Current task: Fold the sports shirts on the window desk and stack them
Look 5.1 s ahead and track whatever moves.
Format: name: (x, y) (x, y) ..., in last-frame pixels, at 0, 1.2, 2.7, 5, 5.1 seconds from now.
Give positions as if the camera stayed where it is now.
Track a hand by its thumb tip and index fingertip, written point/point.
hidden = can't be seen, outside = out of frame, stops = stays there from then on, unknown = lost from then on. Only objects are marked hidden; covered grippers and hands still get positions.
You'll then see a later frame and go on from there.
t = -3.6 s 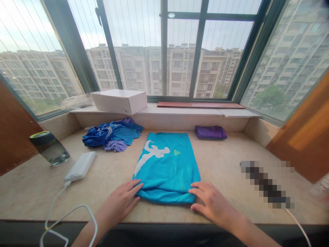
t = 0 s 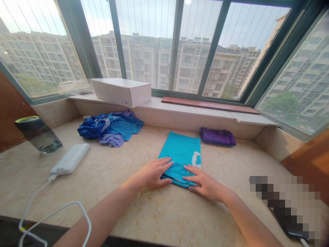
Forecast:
turquoise sports shirt with white print: (181, 158) (177, 173) (181, 163) (216, 132) (216, 133)
left hand: (171, 182)/(174, 163) (163, 159)/(162, 149) (174, 174)/(176, 161) (170, 164)/(172, 163) (170, 164)/(172, 164)
right hand: (190, 189)/(182, 181) (193, 166)/(193, 155) (198, 162)/(198, 157) (226, 135)/(237, 134) (225, 136)/(237, 132)

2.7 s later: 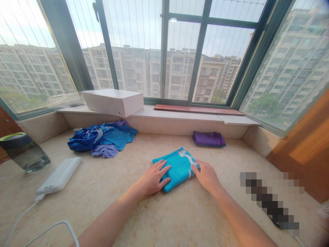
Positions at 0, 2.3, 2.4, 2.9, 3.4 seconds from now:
turquoise sports shirt with white print: (176, 168) (208, 135) (207, 136) (210, 137) (209, 138)
left hand: (170, 180)/(171, 167) (165, 170)/(167, 169) stops
right hand: (193, 165)/(192, 160) (217, 137)/(226, 135) (216, 138)/(225, 134) (198, 135)/(201, 134) (198, 138)/(197, 133)

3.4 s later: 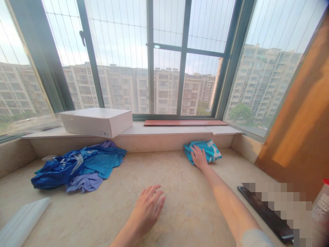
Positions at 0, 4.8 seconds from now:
turquoise sports shirt with white print: (203, 152) (208, 160)
blue Yantai marathon shirt: (80, 165) outside
left hand: (163, 198)/(164, 197) (153, 184)/(168, 191)
right hand: (192, 153)/(190, 148) (176, 228)/(164, 199)

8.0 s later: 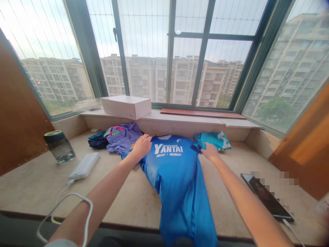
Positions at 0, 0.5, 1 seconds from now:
blue Yantai marathon shirt: (177, 175) (179, 182) (178, 179)
left hand: (152, 143)/(152, 138) (158, 160)/(159, 154) (160, 245)/(171, 211)

